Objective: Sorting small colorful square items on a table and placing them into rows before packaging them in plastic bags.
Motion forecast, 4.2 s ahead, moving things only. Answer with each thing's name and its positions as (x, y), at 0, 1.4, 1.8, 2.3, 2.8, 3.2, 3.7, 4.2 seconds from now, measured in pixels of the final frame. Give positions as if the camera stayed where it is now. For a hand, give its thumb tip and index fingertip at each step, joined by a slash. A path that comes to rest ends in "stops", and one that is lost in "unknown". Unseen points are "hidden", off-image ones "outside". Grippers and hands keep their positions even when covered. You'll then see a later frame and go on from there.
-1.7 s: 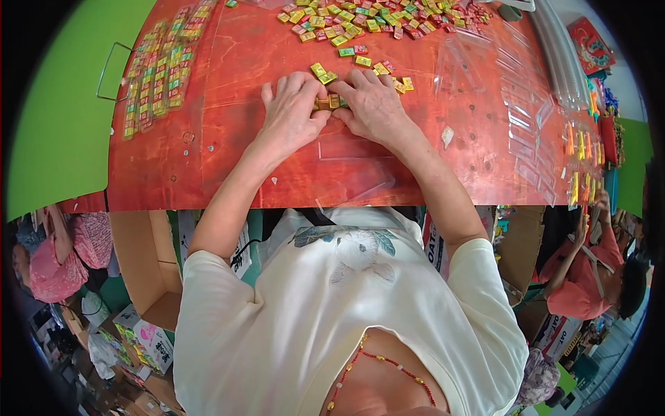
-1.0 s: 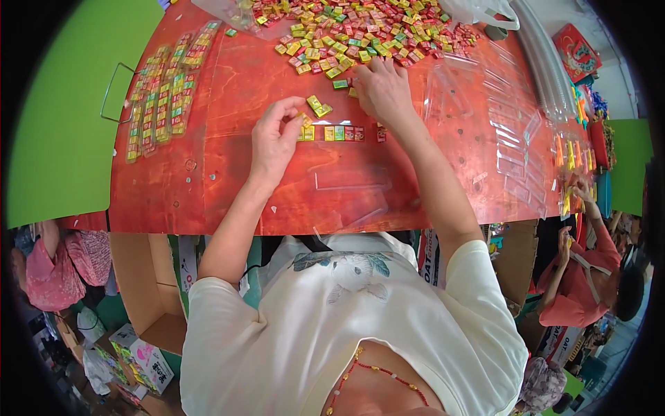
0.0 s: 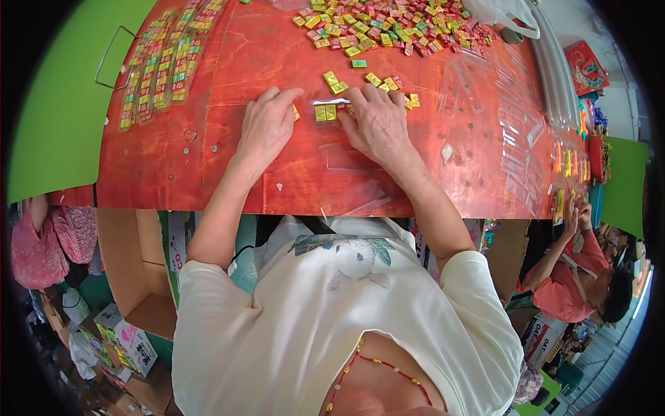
clear plastic tray of colorful squares: (332, 111) (360, 109) (354, 103) (321, 100) (241, 58) (240, 69) stops
red square candy: hidden hidden hidden hidden hidden hidden (385, 121) (363, 124)
left hand: (290, 107)/(299, 92) (326, 111)/(341, 93) (329, 116)/(337, 92) (307, 119)/(313, 91) (245, 80)/(237, 59) (343, 86)/(361, 63) (337, 120)/(350, 95) (342, 124)/(335, 114)
right hand: (344, 114)/(353, 104) (406, 139)/(410, 118) (352, 124)/(348, 101) (397, 128)/(398, 105) (398, 132)/(400, 110) (396, 110)/(398, 94) (389, 129)/(393, 112) (363, 133)/(372, 118)

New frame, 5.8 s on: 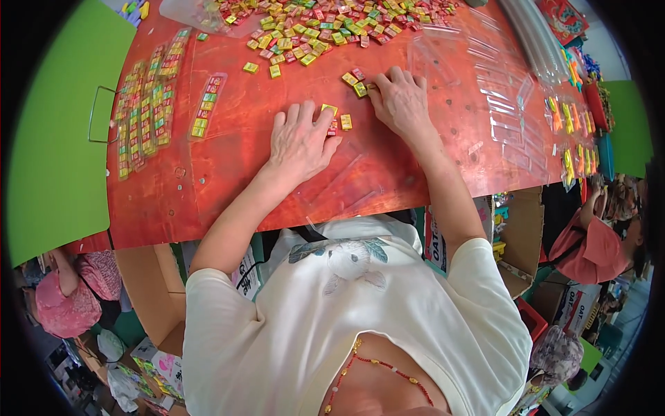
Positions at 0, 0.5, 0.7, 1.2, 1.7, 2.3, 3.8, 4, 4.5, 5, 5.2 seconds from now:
green square candy: (317, 73) (317, 73) (317, 73) (317, 73) (317, 73) (317, 73) (306, 127) (304, 127) (306, 124) hidden hidden
yellow square candy: (346, 122) (346, 122) (346, 122) (346, 122) (346, 122) hidden (337, 122) (336, 121) (340, 121) (333, 121) (333, 119)
red square candy: hidden (357, 74) (357, 74) (357, 74) (357, 93) (358, 118) (357, 119) (356, 119) (360, 118) hidden hidden
yellow square candy: (329, 109) (329, 109) (329, 109) (329, 109) (323, 95) (279, 121) hidden (287, 128) (302, 137) hidden hidden
left hand: (331, 140)/(327, 115) (329, 128)/(326, 108) (318, 112)/(327, 98) (311, 99)/(315, 93) (310, 101)/(327, 89) (283, 130)/(279, 108) (297, 136)/(300, 96) (283, 137)/(283, 110) (304, 141)/(298, 114) (313, 134)/(316, 111) (313, 134)/(316, 114)
right hand: (373, 89)/(376, 82) (360, 113)/(359, 102) (366, 96)/(364, 84) (376, 90)/(370, 79) (362, 107)/(361, 92) (361, 127)/(360, 109) (369, 120)/(367, 102) (383, 117)/(380, 100) (368, 126)/(365, 106) (342, 127)/(335, 111) (342, 126)/(334, 111)

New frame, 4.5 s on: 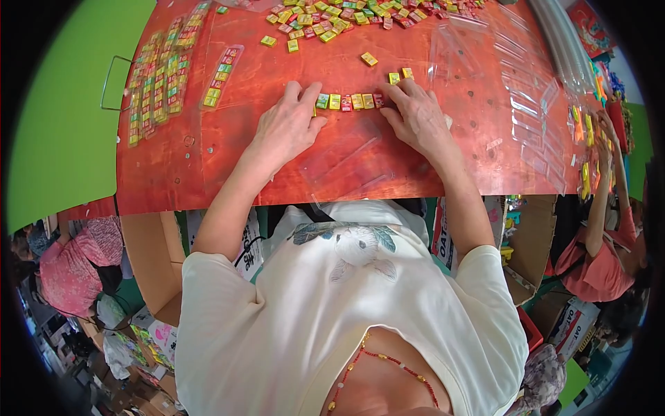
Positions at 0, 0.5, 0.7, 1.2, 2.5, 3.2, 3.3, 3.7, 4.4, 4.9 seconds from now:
clear plastic tray: (341, 156) (341, 156) (341, 156) (343, 151) (327, 112) (317, 112) (317, 112) (314, 111) (333, 108) (326, 108)
green square candy: (322, 101) hidden hidden hidden (316, 115) (315, 113) stops
yellow square candy: (335, 101) hidden hidden hidden (327, 111) hidden hidden hidden (323, 110) (321, 109)
red square candy: (346, 103) (340, 102) (340, 101) (343, 151) (337, 108) hidden hidden hidden (334, 108) (332, 106)
yellow square candy: (357, 101) (350, 100) (350, 99) (348, 142) hidden hidden hidden hidden (345, 104) hidden
yellow square candy: (314, 110) hidden hidden hidden (293, 124) (287, 123) (288, 122) (284, 119) (287, 121) (289, 122)
left hand: (318, 118)/(314, 90) (329, 112)/(334, 89) (328, 112)/(333, 91) (339, 166)/(335, 142) (306, 124)/(299, 99) (295, 108)/(303, 94) (297, 104)/(304, 90) (301, 116)/(293, 103) (320, 139)/(312, 95) (311, 126)/(301, 85)
right hand: (386, 109)/(385, 89) (359, 108)/(354, 90) (359, 106)/(352, 91) (362, 145)/(346, 130) (349, 112)/(350, 104) (327, 119)/(324, 109) (327, 119)/(324, 108) (330, 120)/(324, 106) (371, 96)/(363, 81) (357, 116)/(346, 98)

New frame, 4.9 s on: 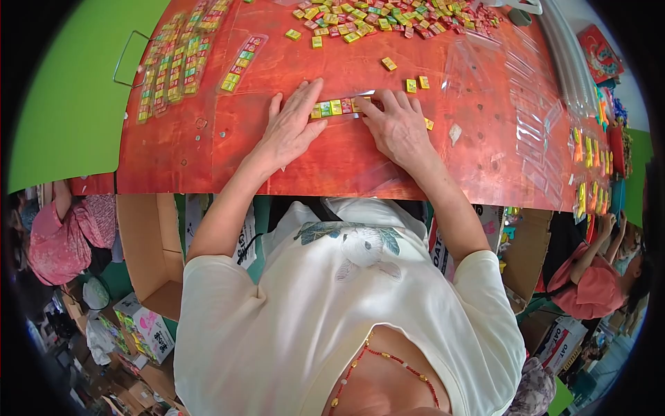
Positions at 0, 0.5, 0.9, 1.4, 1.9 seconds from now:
clear plastic tray: (343, 106) (325, 85) (244, 56) (233, 56) (233, 56)
empty clear plastic tray: (374, 180) (374, 180) (374, 180) (374, 180) (361, 134)
left hand: (325, 123)/(318, 82) (320, 100)/(321, 75) (253, 75)/(244, 51) (293, 111)/(295, 70) (340, 157)/(356, 126)
right hand: (370, 117)/(361, 99) (386, 109)/(381, 90) (387, 110)/(383, 93) (407, 148)/(409, 121) (376, 167)/(379, 128)

